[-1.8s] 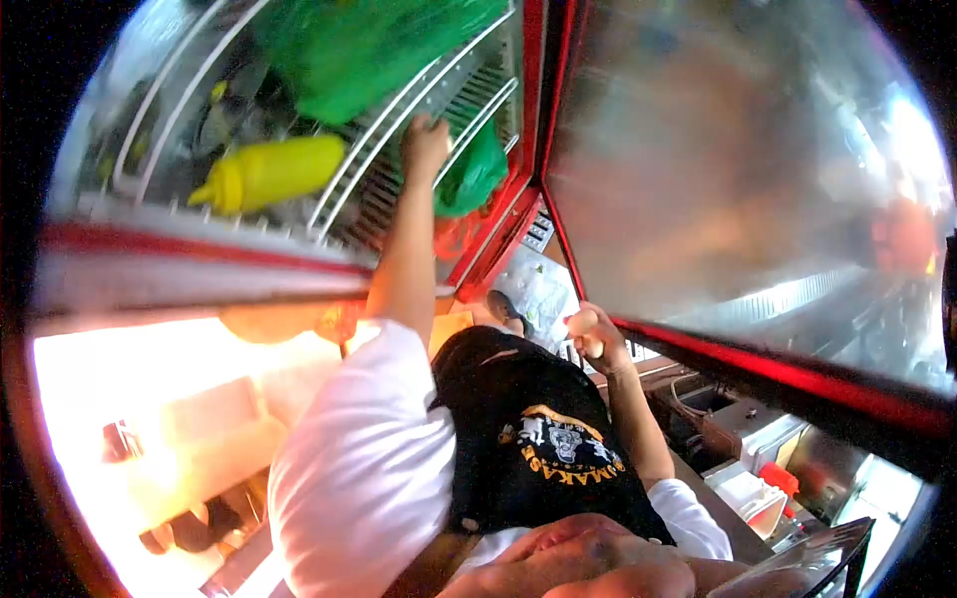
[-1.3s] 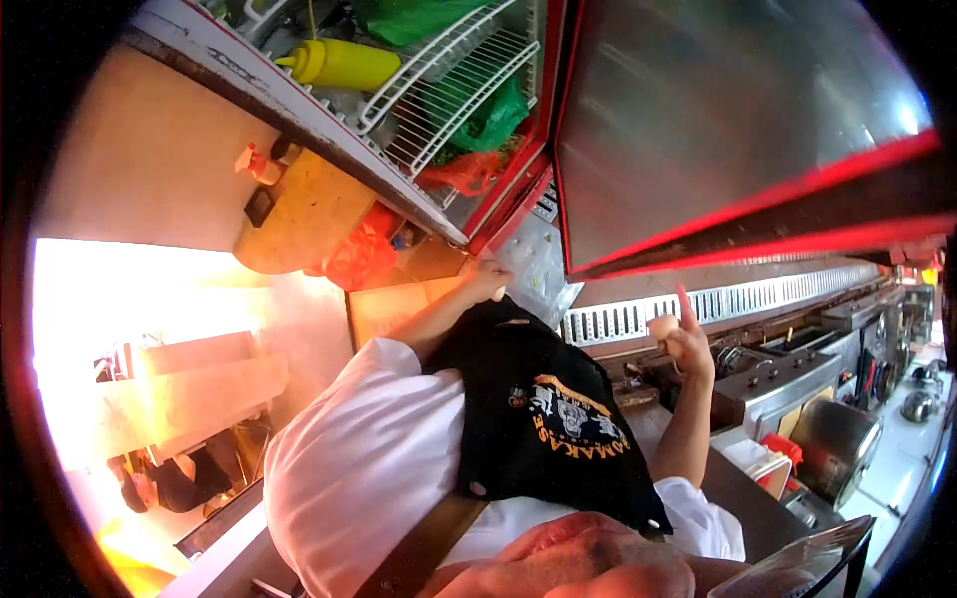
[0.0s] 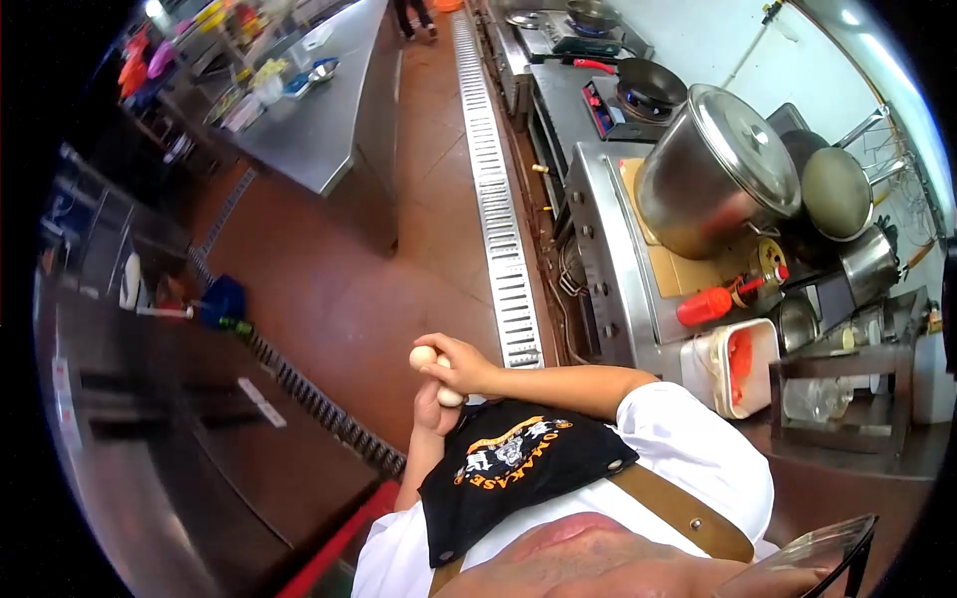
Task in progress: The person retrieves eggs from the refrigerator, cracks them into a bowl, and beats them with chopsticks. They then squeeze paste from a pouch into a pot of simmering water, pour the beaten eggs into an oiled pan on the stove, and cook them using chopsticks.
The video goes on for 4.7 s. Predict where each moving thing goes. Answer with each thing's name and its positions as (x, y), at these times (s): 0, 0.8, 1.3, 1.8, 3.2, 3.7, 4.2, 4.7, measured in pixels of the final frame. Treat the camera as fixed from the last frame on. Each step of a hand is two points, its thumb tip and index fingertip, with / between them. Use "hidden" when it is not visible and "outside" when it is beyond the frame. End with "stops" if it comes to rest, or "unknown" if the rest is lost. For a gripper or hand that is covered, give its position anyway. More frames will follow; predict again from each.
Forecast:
pale egg: (443, 363) (471, 84) (397, 64) (353, 48) (317, 63) (324, 53) hidden hidden
pale egg: (423, 357) (409, 78) (370, 71) (332, 63) (310, 71) (318, 56) (326, 43) (359, 36)
pale egg: (450, 395) (402, 90) (372, 76) (341, 62) hidden hidden hidden (358, 42)
left hand: (434, 368)/(446, 357) (402, 75)/(410, 73) (365, 69)/(369, 69) (336, 59)/(333, 62) (312, 67)/(305, 70) (325, 56)/(321, 64) (322, 41)/(322, 47) (354, 37)/(355, 43)
right hand: (427, 365)/(422, 341) (469, 82)/(472, 83) (396, 64)/(396, 63) (355, 48)/(353, 47) (322, 63)/(317, 64) (327, 47)/(322, 51) (319, 19)/(317, 22) (361, 36)/(358, 35)

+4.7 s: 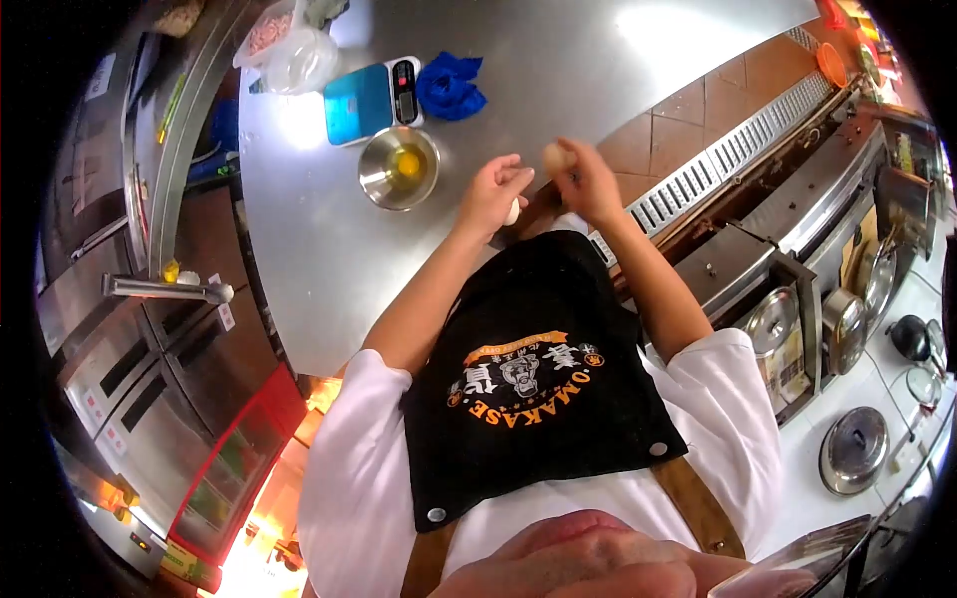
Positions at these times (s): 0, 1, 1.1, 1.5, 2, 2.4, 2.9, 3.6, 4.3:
pale egg: (556, 157) (393, 173) (391, 170) (388, 167) (394, 180) outside hidden hidden hidden
pale egg: (510, 211) hidden hidden hidden hidden (421, 190) (510, 131) (563, 165) (395, 185)
left hand: (528, 174)/(526, 168) (383, 182)/(384, 157) (381, 178)/(384, 155) (371, 184)/(369, 158) (383, 188)/(379, 175) (406, 154)/(404, 140) (483, 90)/(503, 87) (449, 195)/(451, 175) (381, 200)/(384, 173)
right hand: (552, 174)/(562, 145) (392, 164)/(392, 168) (391, 159)/(392, 163) (405, 164)/(387, 152) (400, 192)/(395, 158) outside (519, 150)/(515, 109) (556, 170)/(573, 149) (398, 176)/(396, 173)

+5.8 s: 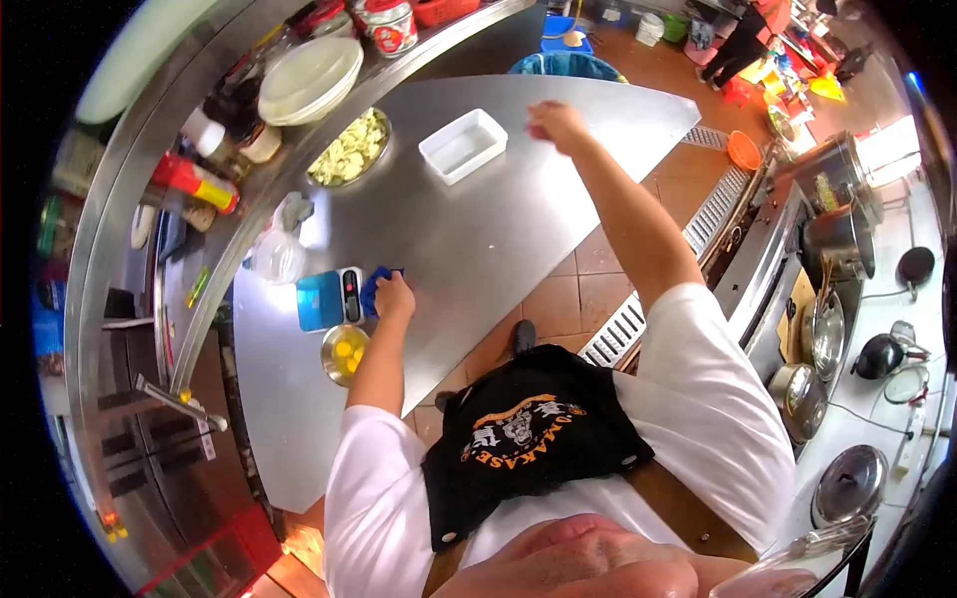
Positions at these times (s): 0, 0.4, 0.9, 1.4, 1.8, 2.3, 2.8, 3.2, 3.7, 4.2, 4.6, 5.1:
blue cloth: (380, 289) (441, 311) (448, 309) (427, 262) (391, 245) stops
pair of long wooden chopsticks: hidden hidden hidden hidden hidden (821, 318) (821, 318) (836, 256) (843, 179) (726, 7) outside outside
left hand: (405, 288)/(394, 277) (442, 300)/(443, 299) (458, 358)/(460, 347) (428, 297)/(430, 281) (560, 289)/(564, 277) (661, 226)/(659, 223) (737, 134)/(736, 134) (744, 127)/(742, 127) (725, 73)/(723, 75) (716, 12)/(716, 20) outside outside
right hand: (530, 109)/(532, 107) (460, 324)/(450, 309) (456, 347)/(451, 335) (549, 362)/(555, 340) (639, 436)/(634, 436) (781, 295)/(778, 293) (810, 297)/(805, 291) (805, 306)/(806, 301) (841, 168)/(838, 168) (729, 18)/(728, 19) outside outside

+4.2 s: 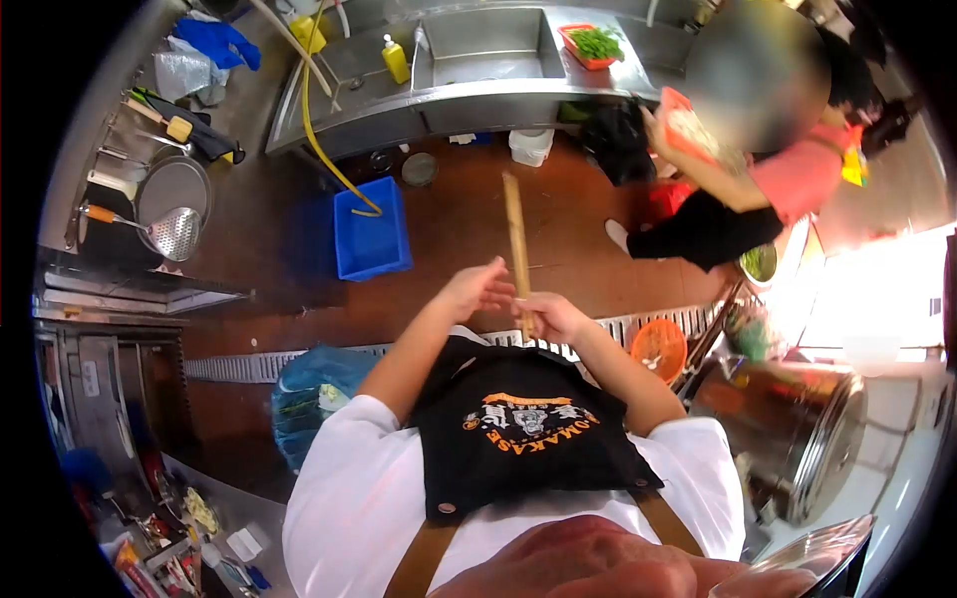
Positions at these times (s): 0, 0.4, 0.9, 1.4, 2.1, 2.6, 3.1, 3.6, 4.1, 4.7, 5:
pair of long wooden chopsticks: (517, 251) (392, 88) (455, 32) (493, 21) (486, 28) (458, 26) (390, 64) (356, 247) (490, 380) (572, 446) (529, 582)
left hand: (498, 261)/(508, 276) (402, 98)/(410, 101) (460, 37)/(464, 41) (497, 24)/(498, 24) (494, 19)/(496, 22) (448, 42)/(444, 44) (395, 92)/(387, 91) (395, 236)/(391, 248) (486, 366)/(486, 360) (572, 413)/(576, 404) (533, 562)/(539, 559)
right hand: (523, 299)/(517, 308) (426, 98)/(429, 111) outside (494, 9)/(492, 9) (483, 24)/(481, 28) outside outside outside (291, 257)/(276, 265) (390, 490)/(392, 494) (453, 594)/(459, 595)

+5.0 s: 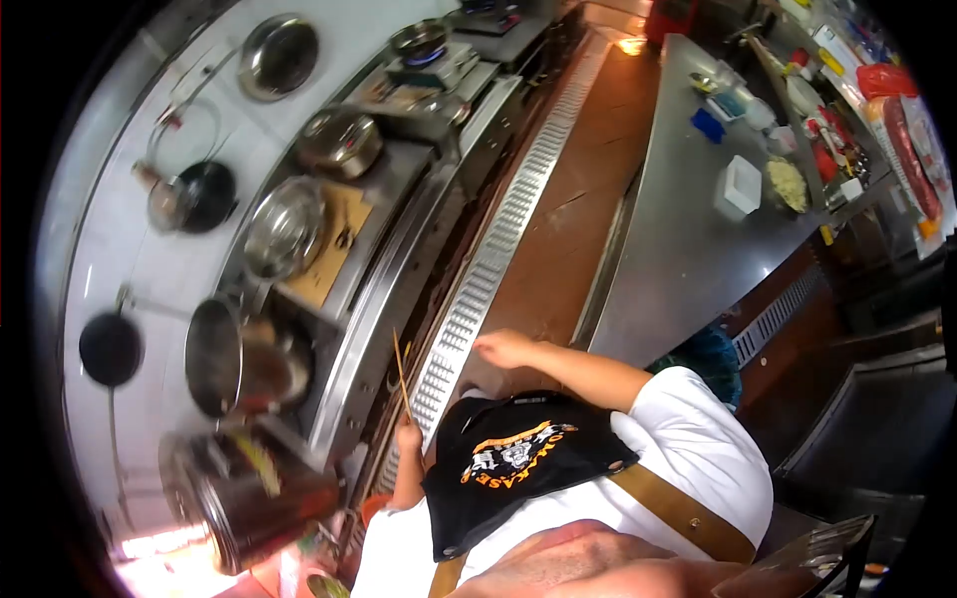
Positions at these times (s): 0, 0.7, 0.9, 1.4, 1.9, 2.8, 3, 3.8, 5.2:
pair of long wooden chopsticks: (404, 386) (554, 124) (582, 80) (611, 49) (629, 5) outside outside (608, 20) hidden
left hand: (415, 418)/(409, 413) (548, 112)/(547, 118) (531, 90)/(532, 92) (518, 53)/(520, 55) (608, 3)/(612, 15) outside outside (612, 19)/(615, 23) unknown
right hand: (483, 352)/(475, 345) (549, 135)/(552, 133) (577, 77)/(575, 83) (612, 46)/(610, 49) (631, 4)/(631, 6) outside outside outside outside

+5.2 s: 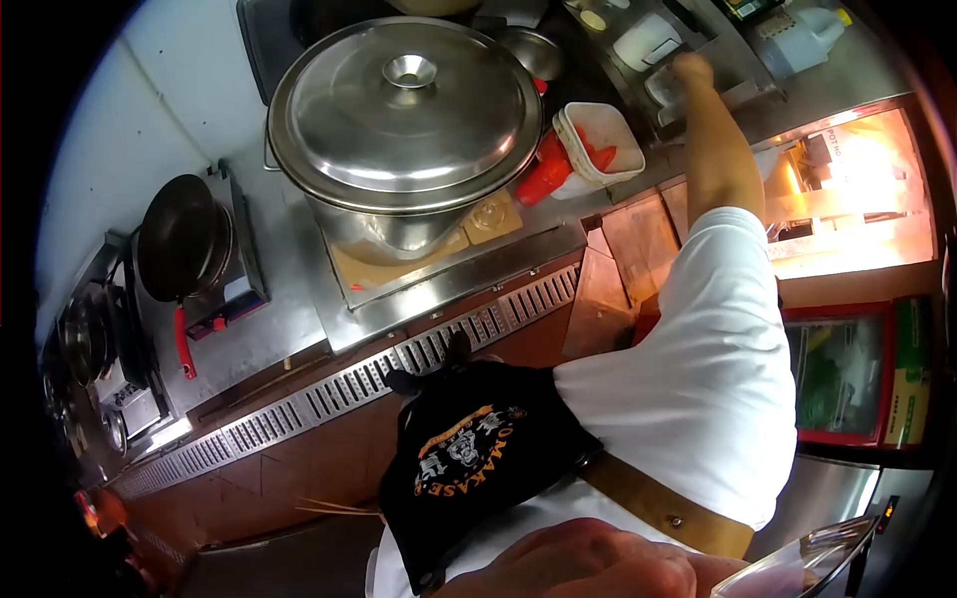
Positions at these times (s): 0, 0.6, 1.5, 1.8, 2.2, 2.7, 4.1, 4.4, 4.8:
pair of long wooden chopsticks: hidden hidden hidden hidden hidden (373, 550) (523, 596) outside (330, 570)
small metal spoon: hidden hidden hidden hidden (676, 74) (411, 297) outside (277, 587) (419, 299)
right hand: (676, 56)/(681, 63) (682, 53)/(679, 63) (685, 57)/(678, 65) (698, 59)/(690, 68) (713, 88)/(705, 83) (535, 276)/(511, 273) outside (264, 574)/(268, 575) (543, 329)/(514, 310)

